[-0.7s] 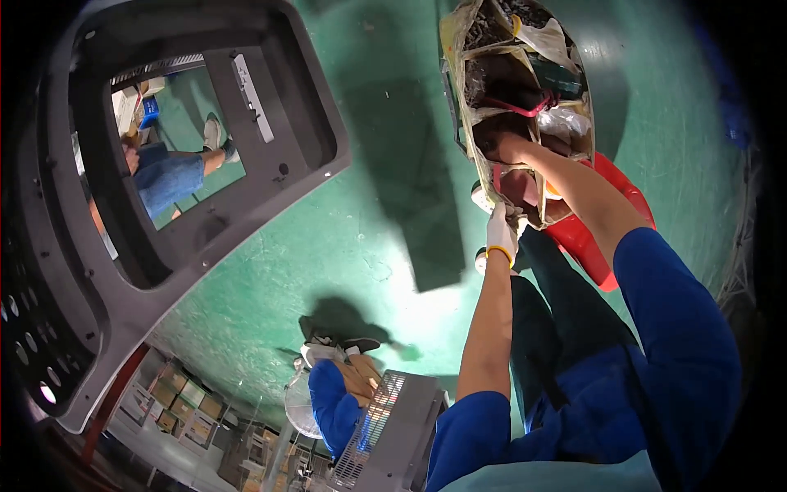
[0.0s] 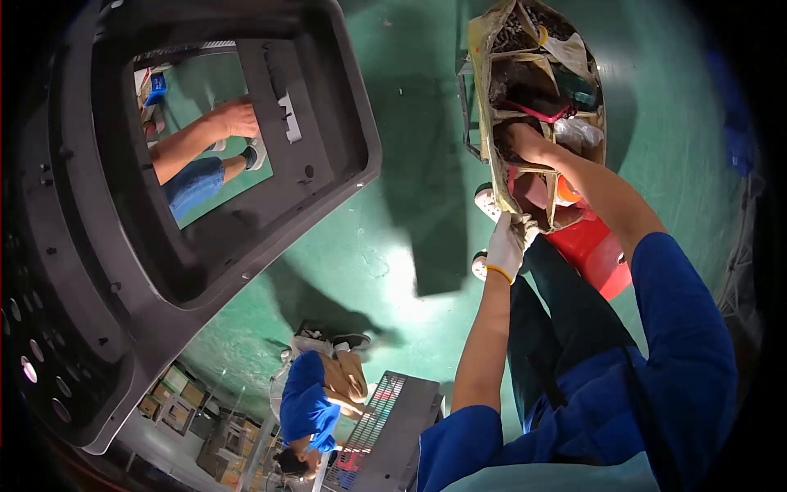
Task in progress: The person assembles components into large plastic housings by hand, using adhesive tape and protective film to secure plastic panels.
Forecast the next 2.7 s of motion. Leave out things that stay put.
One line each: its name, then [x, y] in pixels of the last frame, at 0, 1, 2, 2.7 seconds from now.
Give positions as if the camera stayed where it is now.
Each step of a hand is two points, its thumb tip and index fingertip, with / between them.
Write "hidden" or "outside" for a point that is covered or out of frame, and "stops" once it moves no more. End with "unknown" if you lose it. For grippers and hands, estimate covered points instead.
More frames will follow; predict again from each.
left hand: [503, 212]/[518, 217] [526, 364]/[521, 357] [498, 462]/[498, 457] [503, 473]/[505, 465]
right hand: [502, 136]/[502, 138] [529, 392]/[522, 391] [507, 479]/[503, 480] [503, 486]/[497, 485]

